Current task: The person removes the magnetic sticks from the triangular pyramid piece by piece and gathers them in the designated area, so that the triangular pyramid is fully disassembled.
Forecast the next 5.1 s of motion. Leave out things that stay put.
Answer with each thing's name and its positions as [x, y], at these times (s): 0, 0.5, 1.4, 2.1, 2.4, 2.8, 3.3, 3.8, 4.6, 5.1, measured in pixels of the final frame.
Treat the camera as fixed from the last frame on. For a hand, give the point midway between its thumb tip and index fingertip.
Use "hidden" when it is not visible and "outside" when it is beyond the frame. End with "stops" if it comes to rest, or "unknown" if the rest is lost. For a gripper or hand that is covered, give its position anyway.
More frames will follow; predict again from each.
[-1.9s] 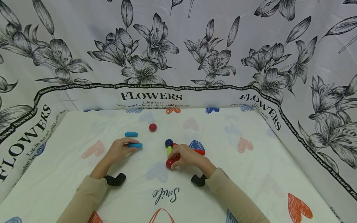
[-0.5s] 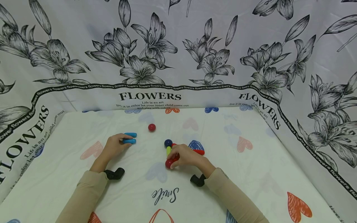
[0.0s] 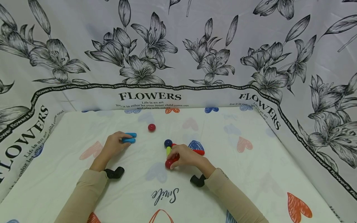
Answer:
dark blue magnetic ball: [168, 143] [168, 143] [166, 146] [164, 149] stops
yellow-green magnetic stick: [168, 151] [168, 151] [168, 155] [168, 158] stops
left hand: [126, 141] [126, 141] [126, 142] [142, 148] [150, 150] [156, 150] [161, 147] stops
right hand: [164, 165] [164, 166] [165, 168] [167, 171] [167, 168] [167, 156] [167, 149] [167, 150] [168, 147] [169, 146]

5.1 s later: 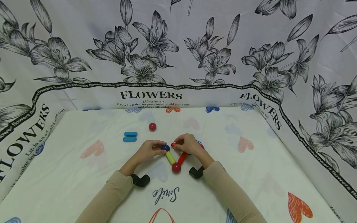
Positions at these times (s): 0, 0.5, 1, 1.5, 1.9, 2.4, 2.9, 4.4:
dark blue magnetic ball: [165, 149] [165, 148] [165, 148] [165, 148] [165, 148] [164, 148] [164, 147] [150, 137]
right hand: [170, 146] [168, 148] [164, 153] stops

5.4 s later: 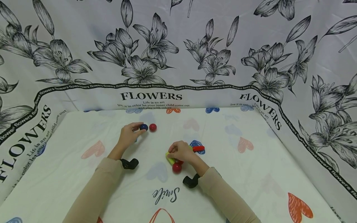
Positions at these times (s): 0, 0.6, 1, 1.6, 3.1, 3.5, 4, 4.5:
left hand: [139, 127] [139, 125] [139, 126] [137, 126] [163, 157] [168, 161] [169, 164] [169, 165]
right hand: [163, 156] [163, 156] [163, 156] [163, 156] [169, 169] stops

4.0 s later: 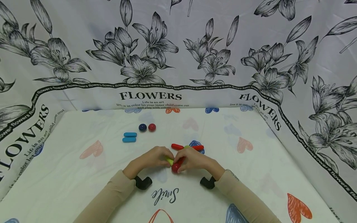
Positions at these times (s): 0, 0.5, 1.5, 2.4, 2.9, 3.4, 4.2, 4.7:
yellow-green magnetic stick: [169, 160] [168, 162] [155, 156] [139, 149] [132, 146] [129, 145] stops
red magnetic ball: [176, 168] [176, 168] [176, 169] [175, 168] [173, 166] [173, 166] [169, 166] [168, 165]
left hand: [168, 165] [168, 165] [155, 160] [138, 151] [131, 147] [127, 145] stops

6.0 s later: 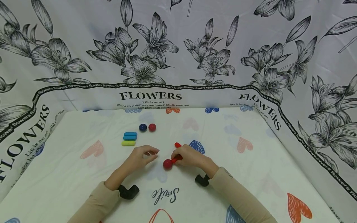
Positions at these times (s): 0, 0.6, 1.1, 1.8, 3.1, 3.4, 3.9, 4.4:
red magnetic ball: [168, 164] [168, 164] [168, 163] [168, 163] [162, 162] [159, 159] [155, 155] [152, 152]
left hand: [153, 156] [165, 163] [167, 166] [167, 166] [161, 165] [158, 162] [153, 158] [149, 153]

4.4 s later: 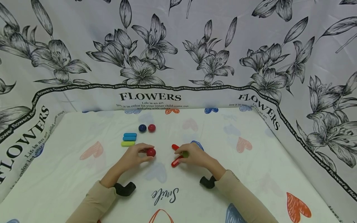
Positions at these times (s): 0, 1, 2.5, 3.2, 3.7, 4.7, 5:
red magnetic ball: [151, 152] [144, 146] [133, 133] [131, 127] stops
green ball with red magnetic sticks: [186, 154] [186, 154] [177, 157] stops
left hand: [149, 154] [142, 147] [129, 133] [127, 126] stops
right hand: [172, 160] [181, 155] [173, 159] stops

